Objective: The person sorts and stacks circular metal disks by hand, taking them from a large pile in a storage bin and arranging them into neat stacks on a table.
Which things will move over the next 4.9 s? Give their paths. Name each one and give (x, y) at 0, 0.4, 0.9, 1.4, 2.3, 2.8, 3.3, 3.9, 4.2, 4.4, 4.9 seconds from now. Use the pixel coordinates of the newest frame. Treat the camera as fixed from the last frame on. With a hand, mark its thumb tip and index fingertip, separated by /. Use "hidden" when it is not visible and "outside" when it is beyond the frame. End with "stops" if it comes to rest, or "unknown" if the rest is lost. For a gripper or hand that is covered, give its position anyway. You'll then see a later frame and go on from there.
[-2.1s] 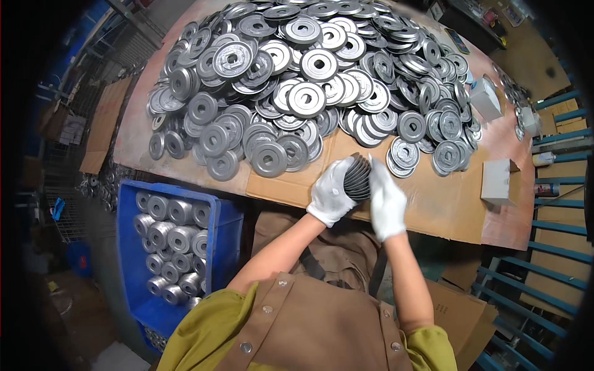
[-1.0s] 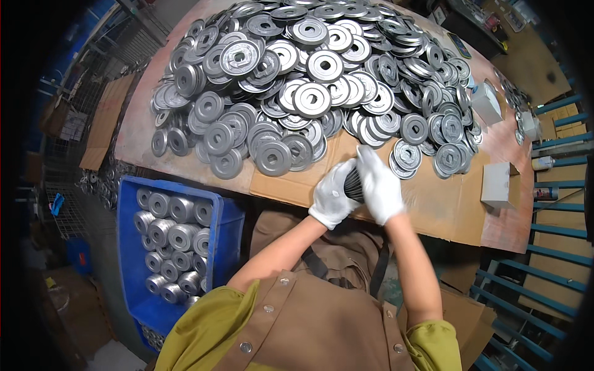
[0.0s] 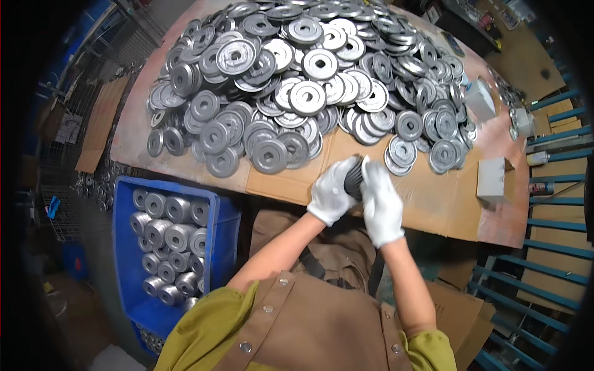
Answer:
stack of metal disks: (354, 180) (359, 182) (367, 179) (368, 172) (368, 179) (355, 179) (356, 180) (345, 182) (367, 174) (379, 172) (364, 176)
gray sandpaper piece: (366, 166) (362, 151) (372, 155) (374, 152) (364, 147) (367, 162) (363, 150) (349, 164) (370, 150) (385, 149) (380, 153)
left hand: (364, 189)/(354, 160) (370, 190)/(360, 158) (371, 192)/(359, 158) (372, 189)/(359, 150) (370, 184)/(360, 157) (366, 187)/(355, 156) (367, 185)/(360, 156) (362, 181)/(352, 157) (369, 187)/(361, 153) (376, 187)/(373, 143) (367, 189)/(352, 152)
right hand: (370, 180)/(373, 161) (365, 162)/(362, 153) (380, 160)/(371, 153) (385, 155)/(372, 150) (364, 162)/(364, 143) (368, 182)/(372, 161) (364, 163)/(365, 147) (354, 183)/(353, 156) (380, 156)/(369, 150) (396, 155)/(385, 144) (385, 160)/(379, 148)

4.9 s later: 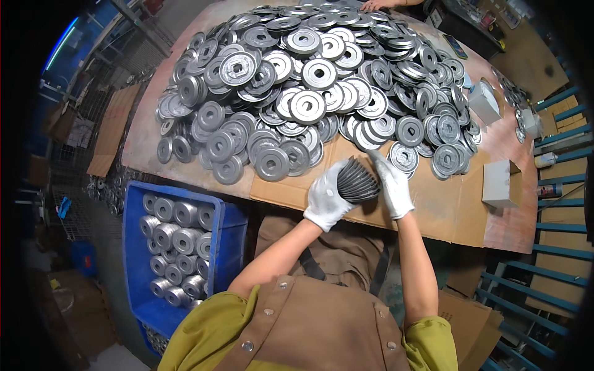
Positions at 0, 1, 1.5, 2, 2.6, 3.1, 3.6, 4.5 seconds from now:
stack of metal disks: (356, 182) (347, 182) (366, 182) (363, 181) (353, 180) (355, 177) (372, 173) (347, 191)
gray sandpaper piece: (371, 158) (352, 166) (377, 163) (370, 161) (367, 170) (365, 167) (380, 152) (349, 160)
left hand: (360, 194)/(343, 158) (360, 188)/(347, 160) (370, 193)/(355, 160) (367, 194)/(351, 160) (363, 189)/(350, 160) (362, 185)/(349, 158) (371, 189)/(360, 154) (358, 191)/(347, 167)
right hand: (376, 164)/(370, 152) (356, 181)/(359, 161) (377, 175)/(377, 160) (378, 166)/(368, 160) (366, 186)/(372, 168) (364, 183)/(369, 164) (387, 156)/(377, 148) (350, 177)/(350, 159)

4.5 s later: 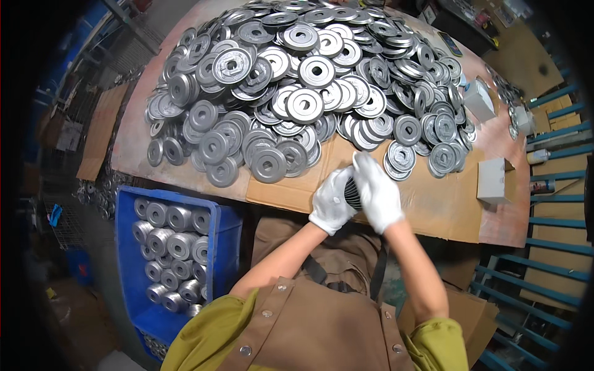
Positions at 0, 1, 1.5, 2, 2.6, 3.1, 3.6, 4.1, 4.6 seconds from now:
stack of metal disks: (353, 191) (370, 186) (355, 185) (363, 184) (372, 179) (349, 187) (367, 187) (348, 185) (351, 184)
gray sandpaper piece: (355, 160) (377, 165) (364, 179) (372, 162) (378, 156) (359, 165) (361, 155) (352, 176) (359, 151)
left hand: (363, 191)/(353, 167) (372, 197)/(362, 166) (364, 192)/(355, 165) (369, 197)/(361, 165) (371, 195)/(363, 159) (361, 192)/(354, 165) (368, 193)/(358, 164) (357, 190)/(352, 163) (363, 187)/(357, 164)
right hand: (356, 177)/(357, 159) (382, 173)/(377, 163) (367, 191)/(372, 171) (378, 172)/(372, 165) (385, 161)/(373, 153) (359, 184)/(361, 163) (363, 165)/(362, 150) (356, 190)/(364, 165) (355, 169)/(361, 149)

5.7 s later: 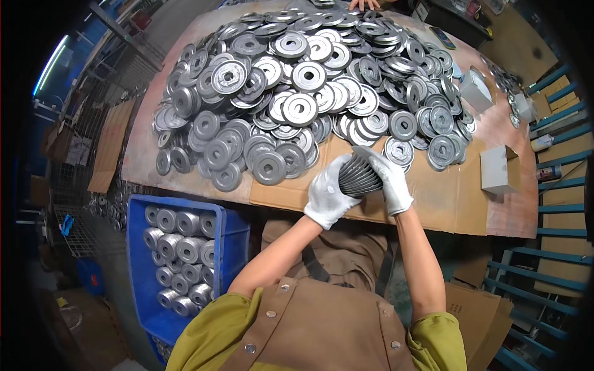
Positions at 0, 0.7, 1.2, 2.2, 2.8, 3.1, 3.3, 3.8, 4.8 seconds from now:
stack of metal disks: (358, 176) (346, 185) (348, 184) (365, 178) (351, 176) (357, 177) (335, 181) (358, 173) (350, 179)
gray sandpaper piece: (362, 152) (350, 164) (344, 151) (369, 156) (372, 148) (357, 152) (339, 167) (359, 145) (377, 166)
left hand: (364, 193)/(349, 155) (357, 188)/(341, 162) (360, 183)/(347, 162) (368, 191)/(352, 155) (354, 186)/(335, 156) (358, 186)/(342, 156) (349, 182)/(335, 157) (362, 184)/(345, 154) (357, 195)/(343, 158)
right hand: (373, 158)/(361, 150) (351, 178)/(354, 156) (348, 174)/(347, 147) (376, 159)/(363, 153) (361, 164)/(360, 149) (361, 156)/(352, 150) (345, 179)/(345, 156) (355, 158)/(355, 144) (380, 165)/(377, 152)

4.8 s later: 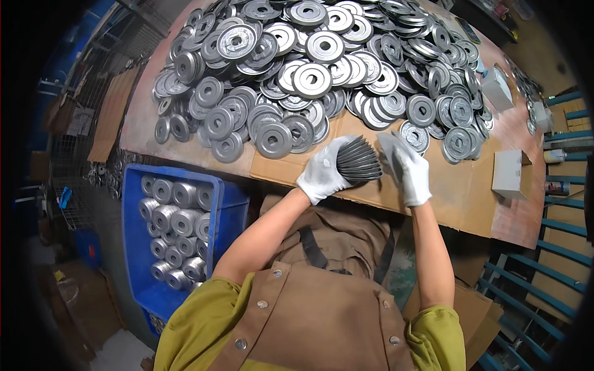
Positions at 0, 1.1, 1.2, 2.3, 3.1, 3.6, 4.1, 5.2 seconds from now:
gray sandpaper piece: (388, 150) (374, 174) (374, 170) (369, 137) (370, 137) (369, 135) (369, 134) hidden
left hand: (363, 178)/(352, 137) (363, 174)/(354, 141) (361, 177)/(355, 143) (368, 180)/(354, 141) (354, 178)/(358, 144) (354, 178)/(359, 143) (354, 179)/(359, 148) (353, 176)/(352, 148)
right hand: (391, 149)/(389, 135) (372, 188)/(361, 163) (348, 186)/(334, 163) (366, 145)/(361, 135) (367, 144)/(365, 131) (368, 143)/(366, 130) (368, 144)/(368, 131) (358, 177)/(347, 150)

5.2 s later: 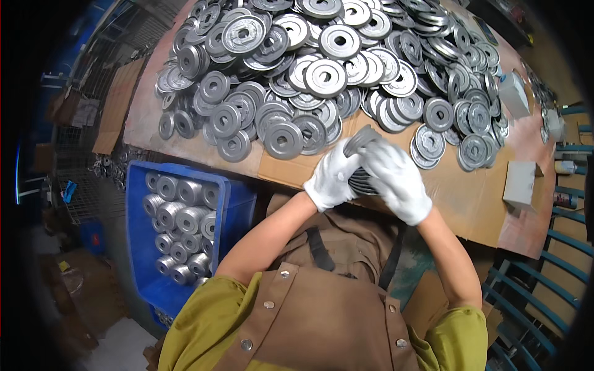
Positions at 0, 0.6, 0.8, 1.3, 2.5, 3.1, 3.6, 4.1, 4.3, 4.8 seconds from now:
stack of metal disks: (363, 169) (383, 166) (390, 159) (374, 168) (374, 165) (389, 169) (368, 173) (392, 159) (397, 162) (368, 170)
gray sandpaper piece: hidden (406, 154) (409, 151) (396, 154) hidden (386, 134) (371, 147) (400, 136) (406, 137) (376, 147)
left hand: (364, 180)/(364, 151) (379, 180)/(390, 132) (390, 177)/(382, 118) (373, 179)/(365, 132) (375, 180)/(373, 148) (389, 180)/(381, 144) (381, 176)/(373, 144) (393, 177)/(385, 136) (395, 177)/(391, 141) (380, 174)/(372, 144)
right hand: (369, 183)/(359, 155) (415, 160)/(409, 145) (419, 156)/(412, 143) (402, 166)/(399, 149) (361, 194)/(349, 167) (389, 142)/(385, 132) (372, 160)/(378, 140) (407, 142)/(396, 135) (415, 141)/(403, 133) (379, 162)/(385, 140)

